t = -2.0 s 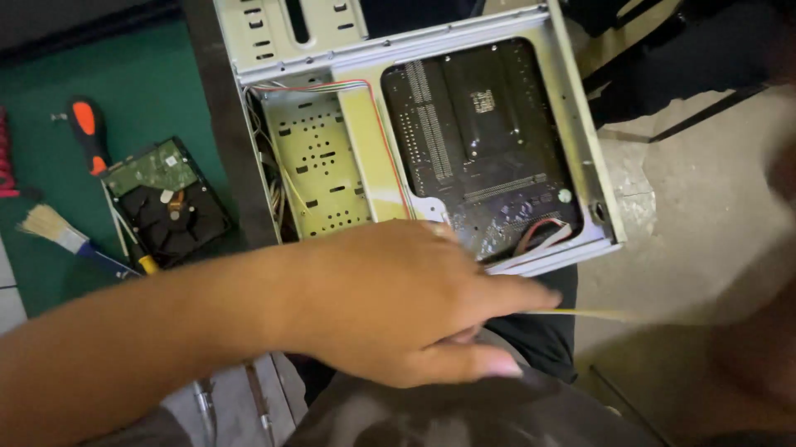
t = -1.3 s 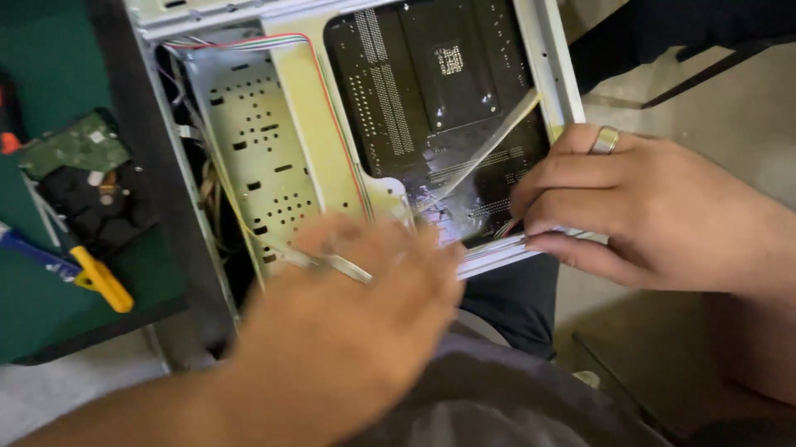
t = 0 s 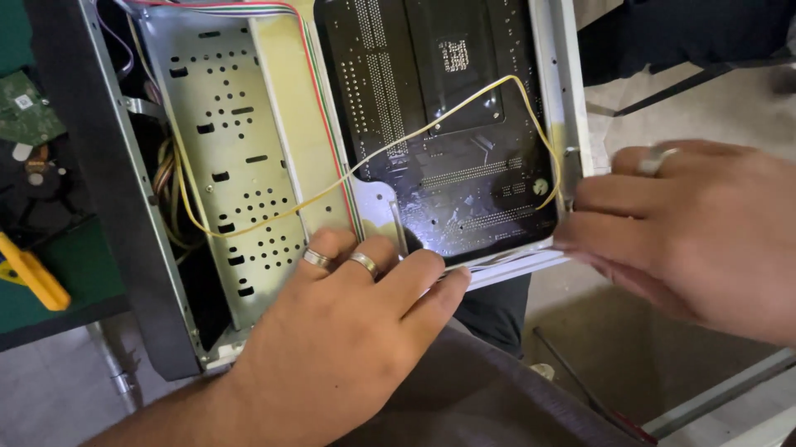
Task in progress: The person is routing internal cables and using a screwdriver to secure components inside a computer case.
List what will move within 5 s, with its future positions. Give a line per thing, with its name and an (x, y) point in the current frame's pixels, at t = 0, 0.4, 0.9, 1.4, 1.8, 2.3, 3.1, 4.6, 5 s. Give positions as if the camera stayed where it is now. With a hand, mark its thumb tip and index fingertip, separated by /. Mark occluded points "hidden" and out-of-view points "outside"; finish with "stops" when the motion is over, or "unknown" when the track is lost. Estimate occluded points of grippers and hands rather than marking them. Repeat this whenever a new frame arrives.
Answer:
multicolored flat ribbon cable: (516, 252) (529, 246) (532, 242) (520, 242) (528, 244) (540, 241) (568, 231) (559, 223) (547, 214)
left hand: (423, 303)/(449, 273) (468, 287)/(473, 268) (475, 277)/(497, 252) (468, 277)/(499, 253) (464, 282)/(506, 254) (460, 285)/(504, 256) (523, 253)/(515, 245) (499, 247)/(488, 263) (503, 254)/(497, 266)
right hand: (569, 246)/(569, 233) (564, 250)/(572, 233) (562, 249)/(576, 238) (610, 246)/(588, 258) (614, 255)/(589, 257) (605, 244)/(609, 259) (658, 200)/(655, 196) (635, 175)/(605, 167) (573, 216)/(548, 210)

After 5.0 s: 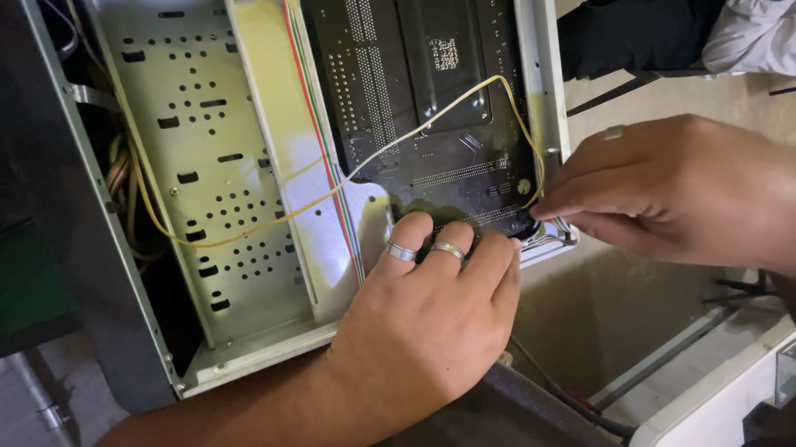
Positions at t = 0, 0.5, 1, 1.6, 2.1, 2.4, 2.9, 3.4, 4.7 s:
multicolored flat ribbon cable: (553, 226) (551, 231) (548, 223) (547, 232) (539, 236) (544, 238) (552, 242) stops
left hand: (505, 263)/(494, 275) (500, 257)/(491, 274) (497, 255)/(483, 280) (509, 249)/(495, 265) (523, 274)/(520, 239) (518, 298)/(511, 241) (519, 291)/(510, 250) (523, 273)/(509, 248) (523, 296)/(510, 249)
right hand: (562, 223)/(538, 217) (557, 230)/(529, 230) (552, 220)/(527, 221) (551, 229)/(537, 233) (544, 224)/(533, 227) (551, 234)/(537, 234) (583, 246)/(530, 234) (571, 233)/(530, 229) (580, 250)/(542, 227)

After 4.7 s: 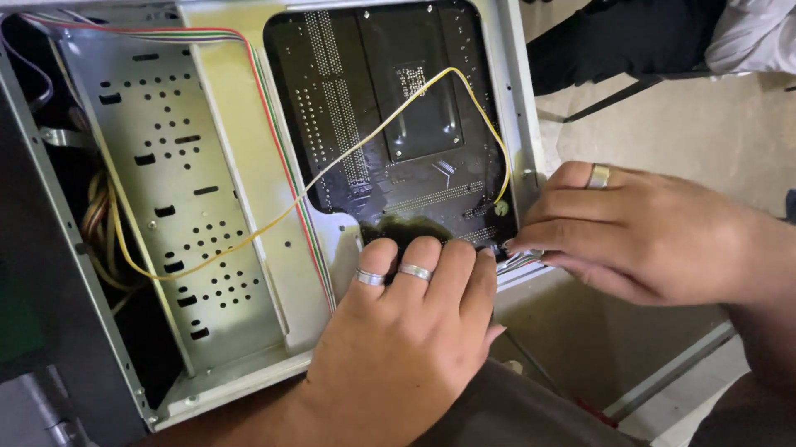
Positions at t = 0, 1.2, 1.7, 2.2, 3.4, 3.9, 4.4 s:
multicolored flat ribbon cable: (520, 258) (530, 263) (532, 246) (527, 247) (516, 257) (511, 262) (516, 264)
left hand: (498, 308)/(480, 262) (508, 293)/(515, 257) (495, 282)/(502, 255) (497, 276)/(491, 267) (485, 279)/(486, 266) (478, 282)/(475, 286) (482, 289)/(488, 280)
right hand: (552, 262)/(516, 240) (589, 264)/(538, 255) (565, 247)/(560, 236) (543, 254)/(555, 253) (532, 250)/(528, 248) (533, 259)/(526, 266) (526, 257)/(525, 260)

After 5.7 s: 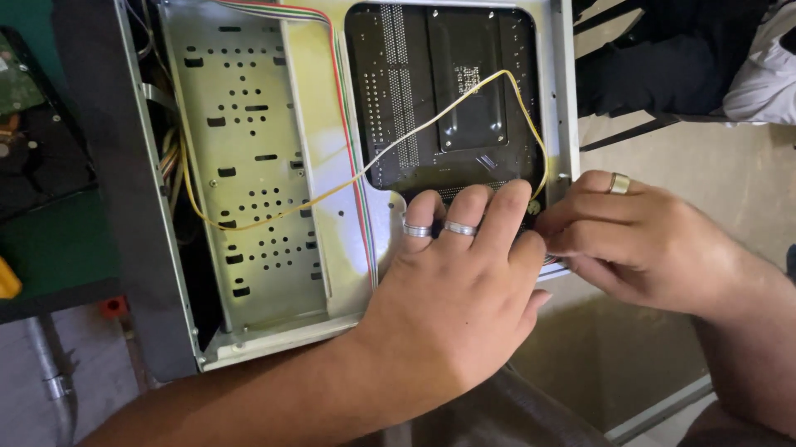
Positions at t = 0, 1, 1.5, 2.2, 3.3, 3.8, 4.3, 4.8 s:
left hand: (536, 290)/(516, 259) (534, 295)/(512, 258) (533, 300)/(516, 263) (529, 268)/(523, 260) (511, 273)/(513, 256) (511, 268)/(521, 259) (534, 252)/(530, 267) (533, 256)/(537, 264)
right hand: (560, 247)/(549, 247) (561, 248)/(560, 255) (568, 237)/(548, 231) (575, 256)/(553, 226) (547, 260)/(551, 243) (557, 264)/(558, 258) (587, 250)/(571, 247) (574, 250)/(568, 246)

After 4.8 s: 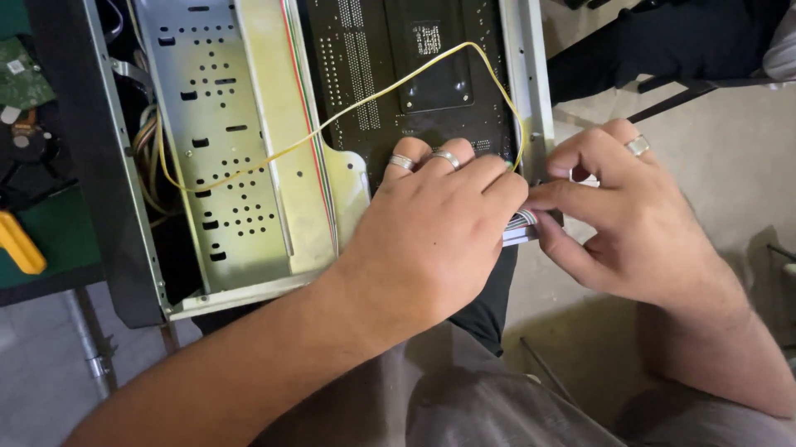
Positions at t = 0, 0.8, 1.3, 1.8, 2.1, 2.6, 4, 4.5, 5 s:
multicolored flat ribbon cable: (524, 219) (533, 207) (529, 221) (542, 222) (519, 224) (516, 228) (512, 227) (514, 223) (513, 220)
left hand: (489, 212)/(490, 218) (503, 204)/(508, 195) (502, 209)/(499, 211) (517, 197)/(502, 220) (492, 217)/(481, 229) (473, 203)/(470, 212) (484, 184)/(490, 205) (500, 188)/(505, 206) (498, 193)/(499, 204)
right hand: (535, 206)/(530, 202) (555, 187)/(534, 180) (530, 210)/(530, 190) (531, 233)/(542, 205) (528, 211)/(535, 210) (526, 216)/(535, 217) (528, 224)/(512, 204) (541, 222)/(546, 217) (520, 215)/(524, 221)

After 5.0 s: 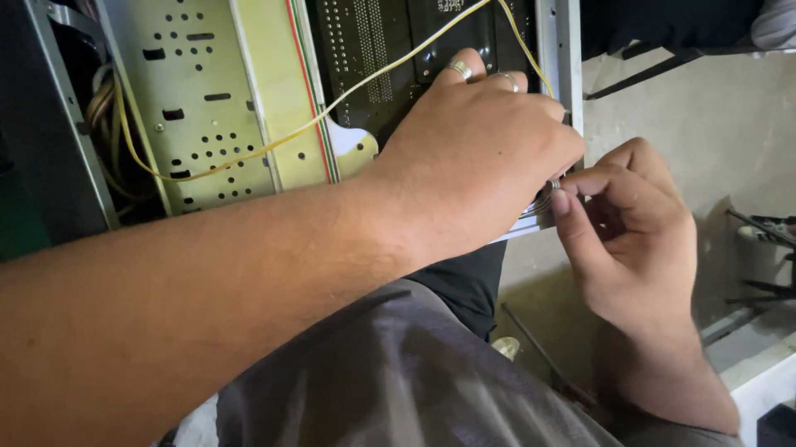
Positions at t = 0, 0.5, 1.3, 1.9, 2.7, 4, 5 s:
multicolored flat ribbon cable: (547, 199) (557, 202) (576, 207) (555, 218) hidden hidden (531, 199)
left hand: (534, 169)/(532, 181) (551, 170)/(534, 195) (543, 168)/(529, 192) (531, 188)/(520, 193) (534, 191)/(507, 213) (519, 207)/(507, 224) (396, 233)/(382, 235)
right hand: (556, 193)/(558, 199) (562, 191)/(565, 203) (553, 200)/(557, 200) (569, 216)/(567, 192) (576, 226)/(554, 187) (569, 199)/(557, 190) (553, 230)/(553, 190)

